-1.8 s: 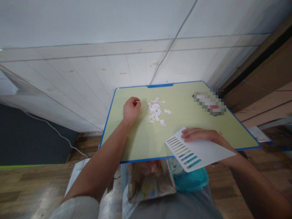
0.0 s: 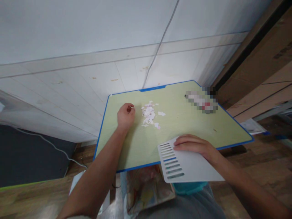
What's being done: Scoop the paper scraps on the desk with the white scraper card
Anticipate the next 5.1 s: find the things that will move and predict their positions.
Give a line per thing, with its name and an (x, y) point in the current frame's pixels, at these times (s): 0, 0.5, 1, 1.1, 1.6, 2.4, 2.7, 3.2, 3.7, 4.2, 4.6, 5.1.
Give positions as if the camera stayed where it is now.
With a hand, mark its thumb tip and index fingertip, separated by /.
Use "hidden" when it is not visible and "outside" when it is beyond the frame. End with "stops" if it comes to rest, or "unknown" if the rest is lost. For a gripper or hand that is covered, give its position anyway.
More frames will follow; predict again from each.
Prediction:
white slotted scraper card: (186, 163) (203, 127) (198, 134) (197, 134) (191, 135) (179, 138) (177, 139) (175, 140) (173, 141) (172, 143) (171, 144) (174, 135)
small clump of pink paper scraps: (171, 148) (171, 148) (171, 148) (171, 148) (166, 151) (156, 155) (155, 157) (153, 158) (152, 160) (152, 162) (153, 165) hidden
right hand: (183, 164)/(174, 149) (197, 132)/(203, 142) (190, 141)/(192, 148) (189, 141)/(191, 148) (183, 142)/(184, 150) (172, 146)/(172, 154) (171, 146)/(171, 155) (170, 148)/(170, 156) (168, 149)/(166, 154) (167, 151)/(166, 156) (166, 152)/(164, 156) (170, 141)/(169, 146)

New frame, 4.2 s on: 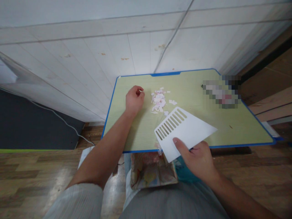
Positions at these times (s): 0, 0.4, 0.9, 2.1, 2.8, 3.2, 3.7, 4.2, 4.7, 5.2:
white slotted scraper card: (182, 133) (180, 134) (185, 124) (159, 122) (155, 129) (156, 140) (172, 140) (193, 87) (187, 124) (222, 124)
right hand: (175, 139)/(172, 145) (174, 140)/(171, 144) (180, 130)/(177, 135) (160, 131)/(157, 130) (158, 139)/(152, 138) (159, 154)/(157, 151) (170, 148)/(163, 146) (187, 92)/(189, 95) (180, 135)/(180, 131) (210, 130)/(212, 127)

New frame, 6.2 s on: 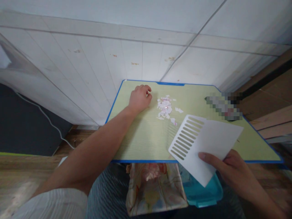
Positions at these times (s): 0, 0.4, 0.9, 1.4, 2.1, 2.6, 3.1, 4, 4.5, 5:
white slotted scraper card: (204, 145) (202, 144) (224, 110) (247, 78) (194, 94) (205, 89) (201, 90) (194, 95) (191, 100) (200, 93)
right hand: (197, 151)/(195, 153) (197, 153)/(194, 152) (208, 122)/(207, 119) (210, 96)/(204, 105) (186, 102)/(191, 109) (189, 98)/(193, 110) (187, 98)/(189, 108) (184, 106)/(190, 113) (184, 110)/(190, 116) (184, 108)/(189, 116)

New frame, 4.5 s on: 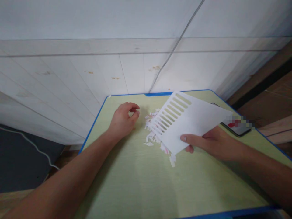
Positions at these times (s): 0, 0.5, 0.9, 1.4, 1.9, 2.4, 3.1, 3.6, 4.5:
white slotted scraper card: (185, 120) (195, 110) (185, 120) (181, 133) (182, 129) (179, 145) (178, 157) (182, 163) (172, 107)
small clump of white paper scraps: (170, 155) (171, 159) (175, 163) (189, 184) (190, 188) (196, 204) (205, 218) hidden hidden
right hand: (178, 135)/(187, 143) (177, 133)/(186, 143) (177, 144)/(190, 150) (182, 155)/(189, 150) (184, 157)/(191, 154) (186, 172)/(190, 165) (192, 190)/(194, 181) (197, 194)/(200, 187) (163, 123)/(173, 131)

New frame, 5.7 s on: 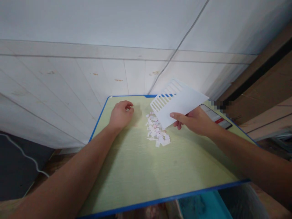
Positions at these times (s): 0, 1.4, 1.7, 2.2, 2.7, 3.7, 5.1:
white slotted scraper card: (177, 103) (186, 114) (187, 114) (181, 123) (180, 119) (177, 137) (194, 106)
oblong white paper scrap: (165, 142) (165, 142) (165, 142) (181, 164) (177, 151) (185, 173) hidden
right hand: (168, 114)/(174, 121) (176, 130)/(184, 138) (177, 132)/(185, 140) (181, 146)/(187, 146) (178, 137)/(183, 137) (187, 158)/(184, 152) (177, 121)/(184, 129)

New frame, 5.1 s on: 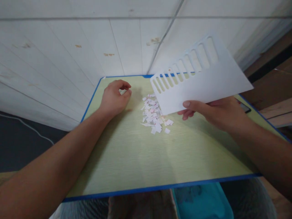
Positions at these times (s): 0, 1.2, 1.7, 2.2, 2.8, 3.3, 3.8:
white slotted scraper card: (203, 82) (181, 103) (182, 104) (184, 105) (196, 112) (219, 149) (215, 157)
right hand: (178, 104)/(186, 114) (174, 128)/(185, 134) (175, 130)/(187, 135) (176, 129)/(188, 132) (183, 134)/(193, 144) (196, 170)/(203, 187) (188, 174)/(198, 198)

